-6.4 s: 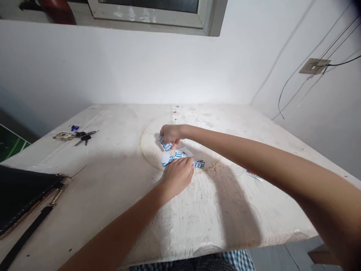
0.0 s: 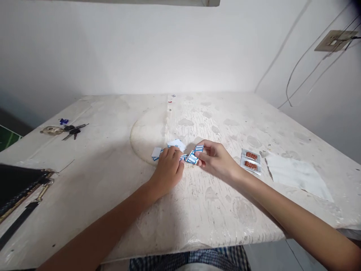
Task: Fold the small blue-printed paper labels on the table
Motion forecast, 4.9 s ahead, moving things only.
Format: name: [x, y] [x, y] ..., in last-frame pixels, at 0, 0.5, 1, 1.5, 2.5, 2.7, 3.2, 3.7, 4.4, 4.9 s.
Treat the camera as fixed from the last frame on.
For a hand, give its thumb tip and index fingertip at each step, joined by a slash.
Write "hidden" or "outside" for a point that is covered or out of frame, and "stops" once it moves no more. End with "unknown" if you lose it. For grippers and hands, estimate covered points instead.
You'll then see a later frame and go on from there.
right hand: [194, 152]/[196, 154] [192, 158]/[193, 160] [191, 161]/[192, 161] [192, 161]/[193, 160] [190, 163]/[183, 164] [194, 159]/[183, 152] [194, 160]/[186, 160] [194, 161]/[188, 155] [192, 161]/[187, 156] [193, 161]/[187, 163]

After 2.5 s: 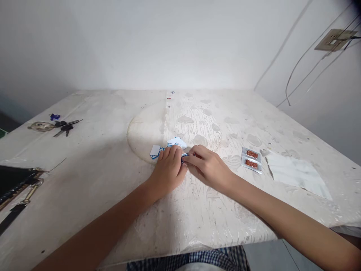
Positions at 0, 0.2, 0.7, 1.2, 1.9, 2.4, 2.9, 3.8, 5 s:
right hand: [190, 162]/[183, 162] [195, 158]/[183, 150] [194, 158]/[187, 159] [195, 160]/[189, 153] [193, 160]/[187, 155] [194, 160]/[187, 161] [193, 161]/[187, 155] [192, 161]/[181, 151] [190, 160]/[180, 148]

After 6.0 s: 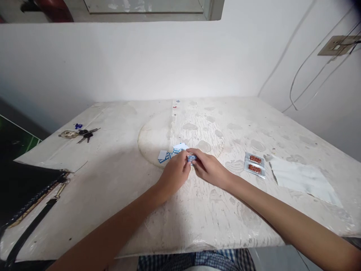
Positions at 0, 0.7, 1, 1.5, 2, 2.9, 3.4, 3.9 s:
blue-printed paper label strip: [191, 158] [192, 159] [191, 159] [193, 156] [197, 164] [196, 172] [196, 173] [199, 171]
left hand: [188, 162]/[190, 161] [188, 162]/[190, 162] [188, 162]/[190, 157] [195, 160]/[189, 154] [198, 168]/[198, 164] [198, 172]/[194, 167] [199, 173]/[192, 167] [200, 182]/[197, 166]
right hand: [196, 162]/[186, 151] [192, 174]/[190, 156] [193, 173]/[188, 156] [201, 161]/[199, 161] [206, 170]/[206, 169] [204, 173]/[203, 171] [205, 173]/[204, 170] [207, 168]/[206, 167]

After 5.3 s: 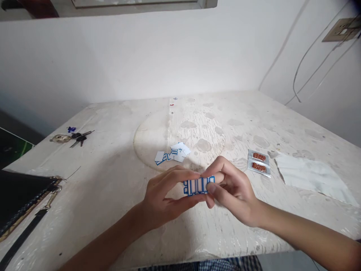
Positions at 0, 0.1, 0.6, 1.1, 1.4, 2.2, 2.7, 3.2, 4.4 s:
blue-printed paper label strip: [199, 186] [199, 185] [191, 163] [188, 165] [192, 164] [191, 160] [190, 165] [190, 164] [189, 162]
left hand: [205, 201]/[204, 178] [205, 200]/[204, 178] [189, 168]/[191, 163] [188, 166]/[190, 166] [188, 165]/[188, 169] [195, 168]/[191, 158] [192, 169]/[189, 169] [188, 166]/[186, 166] [187, 164]/[188, 160]
right hand: [210, 184]/[209, 183] [209, 183]/[208, 182] [199, 168]/[194, 166] [197, 166]/[191, 167] [197, 165]/[190, 166] [195, 164]/[193, 164] [195, 169]/[188, 154] [195, 167]/[187, 161] [196, 165]/[189, 162]

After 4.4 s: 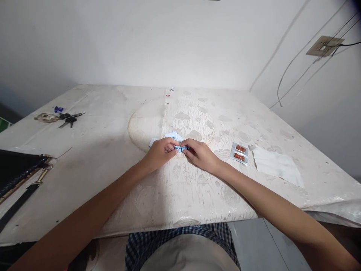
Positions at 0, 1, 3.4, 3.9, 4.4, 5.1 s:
blue-printed paper label strip: [180, 148] [180, 149] [178, 142] [177, 142] [158, 131] [127, 114]

